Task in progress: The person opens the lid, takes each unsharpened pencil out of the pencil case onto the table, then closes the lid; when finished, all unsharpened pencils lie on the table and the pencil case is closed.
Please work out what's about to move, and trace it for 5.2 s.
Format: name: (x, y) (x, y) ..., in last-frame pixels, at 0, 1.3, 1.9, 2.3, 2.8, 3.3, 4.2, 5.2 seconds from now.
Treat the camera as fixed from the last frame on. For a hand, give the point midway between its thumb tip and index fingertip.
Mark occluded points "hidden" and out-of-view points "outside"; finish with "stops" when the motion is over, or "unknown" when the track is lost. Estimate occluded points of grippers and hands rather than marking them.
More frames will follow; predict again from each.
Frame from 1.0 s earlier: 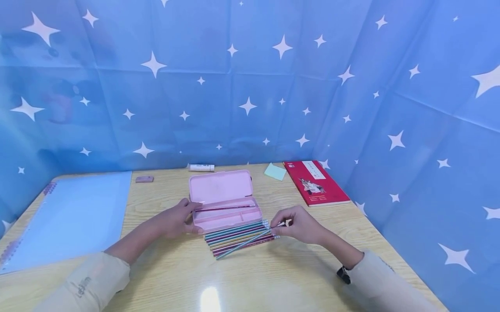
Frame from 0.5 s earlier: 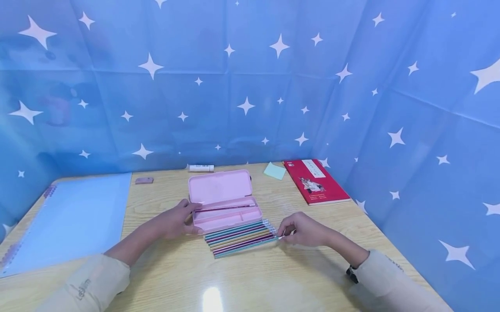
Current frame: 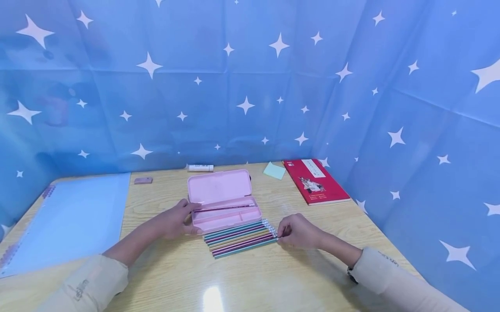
red striped pencil: (222, 208) (222, 209) (222, 204) (240, 234) (250, 250) stops
right hand: (284, 241) (249, 207) (253, 203) (270, 224) (282, 243) (282, 243) (283, 240) (259, 199)

